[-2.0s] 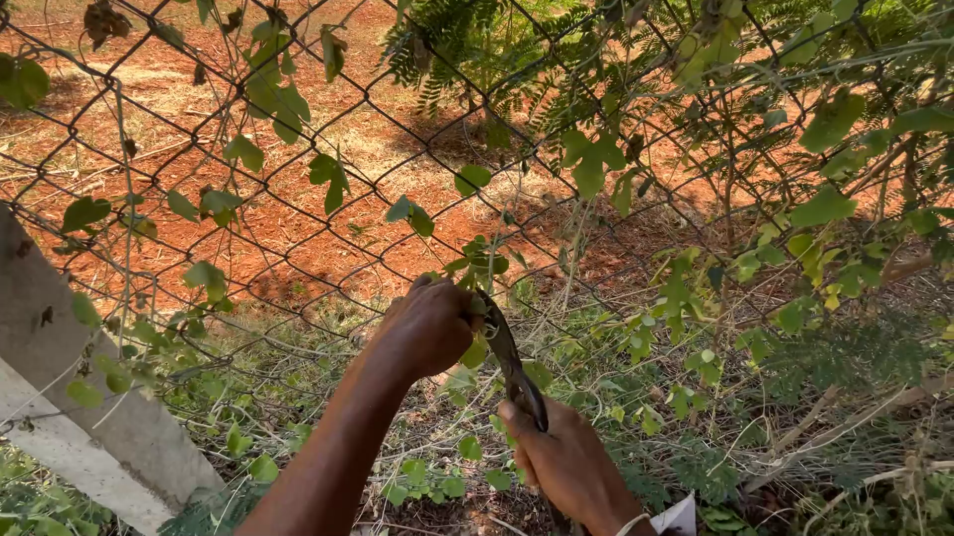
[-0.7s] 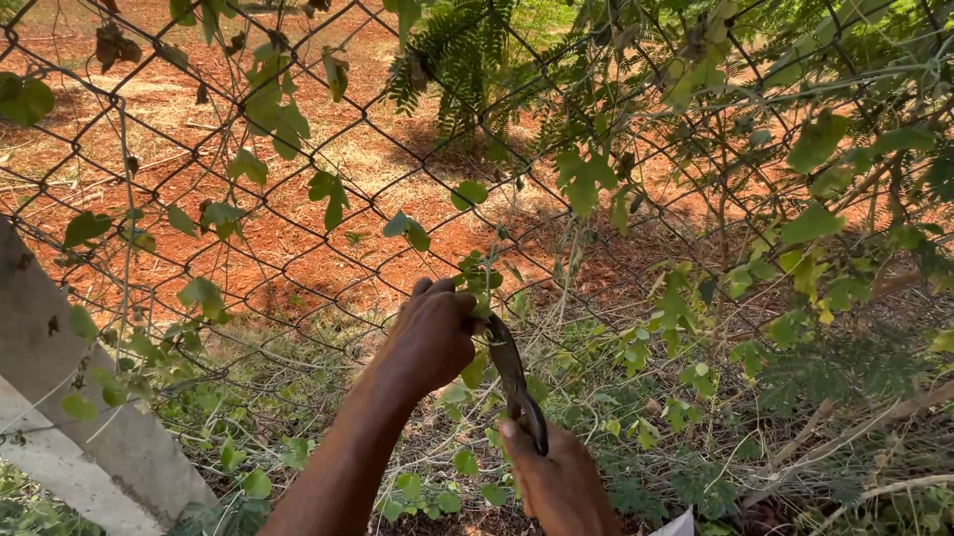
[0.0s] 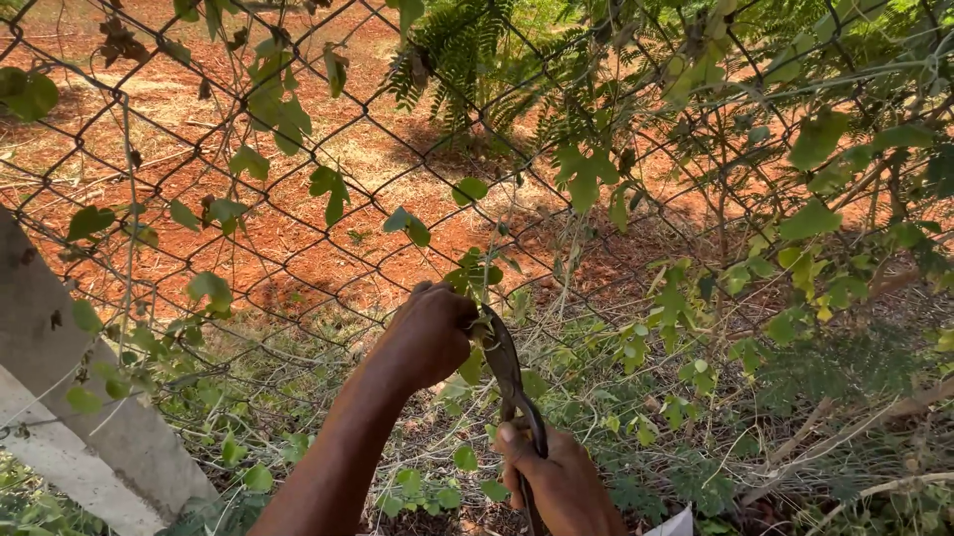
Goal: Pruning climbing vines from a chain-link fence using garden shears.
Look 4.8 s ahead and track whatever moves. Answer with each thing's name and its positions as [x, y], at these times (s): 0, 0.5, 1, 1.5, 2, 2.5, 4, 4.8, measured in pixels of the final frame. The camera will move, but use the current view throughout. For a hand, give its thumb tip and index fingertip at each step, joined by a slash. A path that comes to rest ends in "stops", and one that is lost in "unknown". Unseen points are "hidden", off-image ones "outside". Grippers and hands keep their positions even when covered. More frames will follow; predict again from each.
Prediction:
dark metal garden shears: [513, 393] [524, 391] [550, 388] [582, 412] [589, 407] [589, 409] [580, 394] [525, 404]
left hand: [453, 335]/[469, 334] [466, 327]/[485, 314] [473, 314]/[491, 298] [533, 343]/[533, 335] [535, 335]/[541, 300] [553, 341]/[555, 340] [497, 343]/[502, 335] [451, 354]/[466, 346]
right hand: [509, 420]/[498, 454] [513, 414]/[515, 452] [540, 416]/[531, 455] [567, 426]/[563, 441] [574, 428]/[572, 460] [578, 428]/[572, 453] [565, 413]/[572, 460] [515, 427]/[538, 471]

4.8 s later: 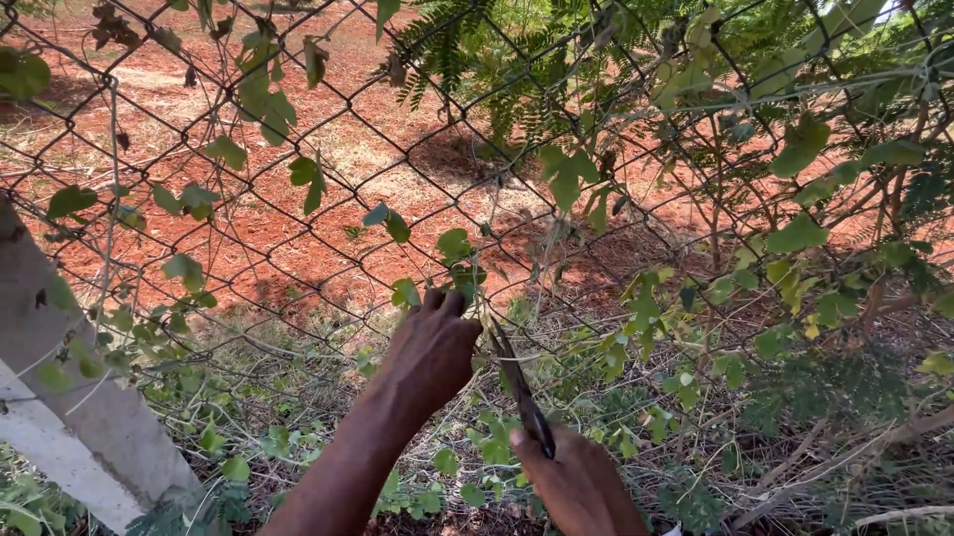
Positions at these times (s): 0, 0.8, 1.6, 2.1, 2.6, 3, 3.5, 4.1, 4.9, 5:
dark metal garden shears: [526, 405] [525, 383] [582, 375] [574, 370] [559, 349] [561, 350] [563, 356] [578, 365] [571, 338] [578, 341]
left hand: [456, 350]/[471, 343] [456, 348]/[497, 330] [548, 243]/[558, 248] [526, 281]/[524, 277] [502, 287]/[534, 272] [501, 292]/[530, 270] [511, 286]/[546, 271] [525, 300]/[565, 275] [513, 302]/[553, 276] [522, 305]/[556, 279]
right hand: [516, 426]/[536, 472] [514, 412]/[528, 448] [563, 397]/[558, 420] [556, 387]/[558, 428] [538, 364]/[560, 415] [537, 363]/[556, 405] [542, 371]/[556, 408] [549, 376]/[560, 420] [542, 354]/[558, 400] [550, 359]/[565, 397]

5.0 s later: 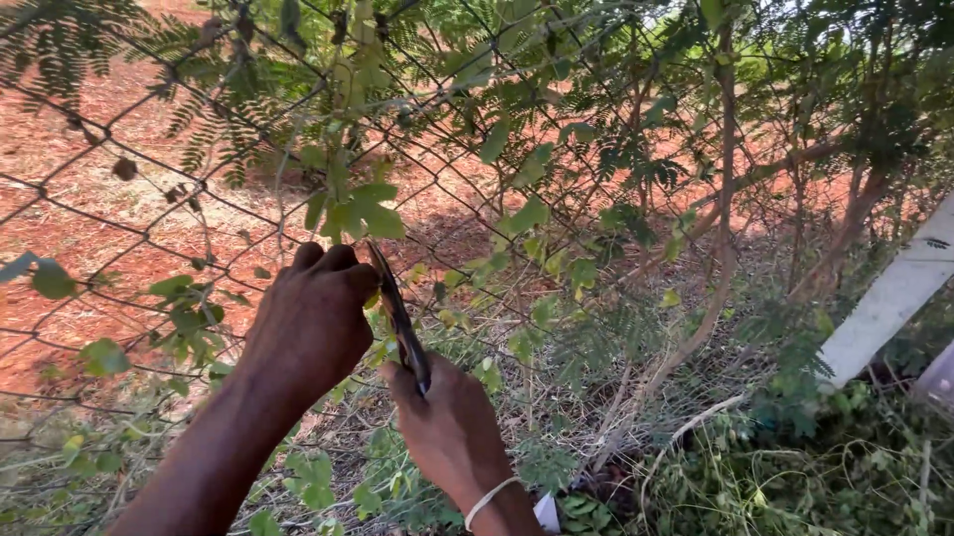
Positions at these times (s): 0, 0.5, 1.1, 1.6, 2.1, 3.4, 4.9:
dark metal garden shears: [407, 339] [403, 350] [409, 371] [394, 369] [399, 365] [426, 357] [423, 341]
left hand: [346, 320]/[375, 288] [339, 316]/[348, 272] [368, 322]/[400, 250] [372, 314]/[371, 290] [379, 306]/[374, 278] [416, 300]/[433, 269] [372, 291]/[377, 270]
right hand: [385, 364]/[407, 395] [386, 377]/[411, 407] [390, 397]/[385, 415] [386, 381]/[372, 419] [387, 380]/[373, 414] [412, 363]/[403, 389] [409, 362]/[397, 390]

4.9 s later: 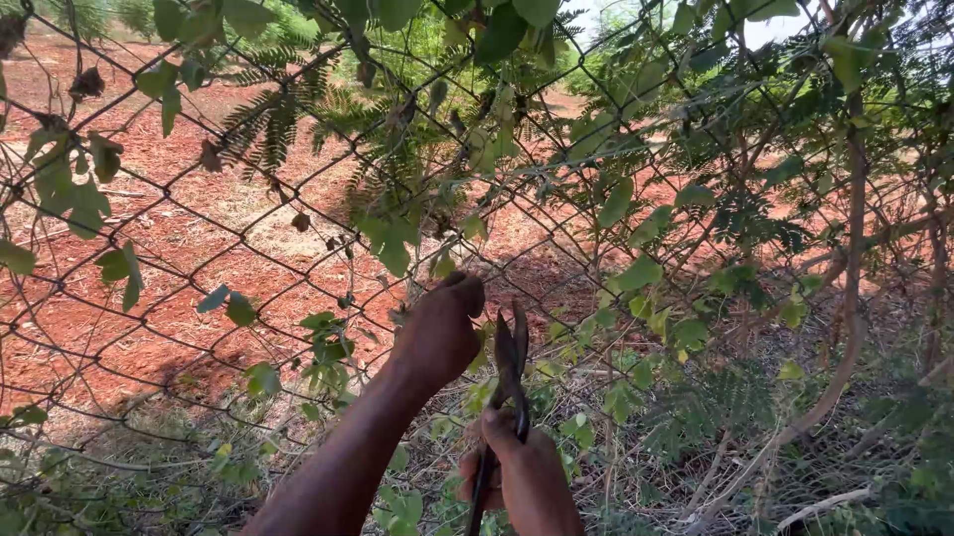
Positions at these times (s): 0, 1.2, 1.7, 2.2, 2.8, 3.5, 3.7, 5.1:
dark metal garden shears: [508, 387] [507, 386] [510, 352] [517, 364] [527, 375] [516, 366] [502, 376] [418, 414]
left hand: [462, 332]/[468, 312] [457, 316]/[466, 289] [461, 329]/[475, 292] [463, 324]/[475, 293] [462, 327]/[470, 297] [460, 330]/[468, 309] [452, 341]/[473, 313] [361, 359]/[362, 357]
right hand: [492, 407]/[478, 434] [481, 398]/[492, 441] [487, 369]/[492, 404] [495, 382]/[498, 410] [508, 393]/[517, 432] [499, 386]/[513, 419] [484, 396]/[504, 437] [406, 440]/[432, 471]

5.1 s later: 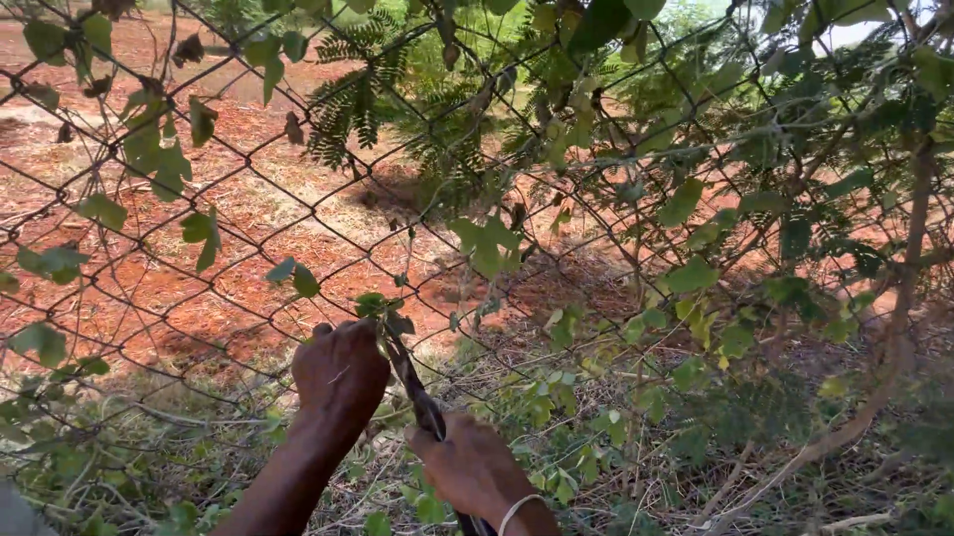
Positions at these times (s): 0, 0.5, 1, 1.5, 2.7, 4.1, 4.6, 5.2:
dark metal garden shears: [423, 408] [418, 394] [430, 411] [443, 401] [445, 391] [418, 423] [415, 420] [409, 437]
left hand: [368, 346]/[370, 343] [365, 341]/[378, 342] [387, 345]/[379, 349] [411, 325]/[414, 323] [381, 315]/[403, 333] [376, 400]/[355, 383] [375, 393]/[372, 381] [362, 378]/[364, 379]
right hand: [409, 434]/[434, 469] [413, 429]/[412, 423] [415, 457]/[426, 457] [424, 420]/[439, 456] [426, 408]/[436, 442] [405, 449]/[420, 480] [405, 451]/[421, 485] [402, 463]/[428, 501]

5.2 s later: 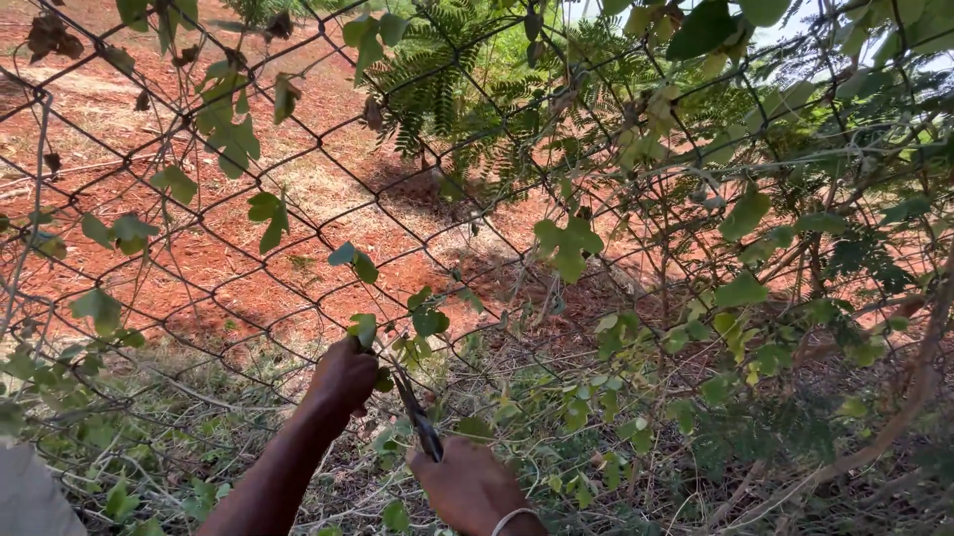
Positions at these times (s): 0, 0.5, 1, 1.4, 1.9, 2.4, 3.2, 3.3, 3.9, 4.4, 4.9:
dark metal garden shears: [420, 424] [416, 422] [413, 425] [407, 417] [394, 409] [354, 393] [334, 390] [335, 397] [336, 399] [339, 399] [341, 407]
left hand: [372, 362]/[373, 364] [389, 377]/[367, 348] [377, 378]/[362, 349] [377, 382]/[363, 364] [358, 390]/[343, 376] [324, 391]/[325, 389] [292, 371]/[298, 371] [283, 362]/[282, 349] [291, 363]/[288, 348] [282, 365]/[290, 364] [298, 349]/[298, 354]
right hand: [413, 450]/[436, 489] [406, 449]/[430, 482] [406, 455]/[428, 477] [402, 446]/[428, 472] [391, 443]/[422, 456] [350, 425]/[386, 430] [326, 428]/[357, 439] [329, 434]/[360, 447] [333, 438]/[369, 446] [336, 433]/[360, 448] [338, 449]/[365, 472]

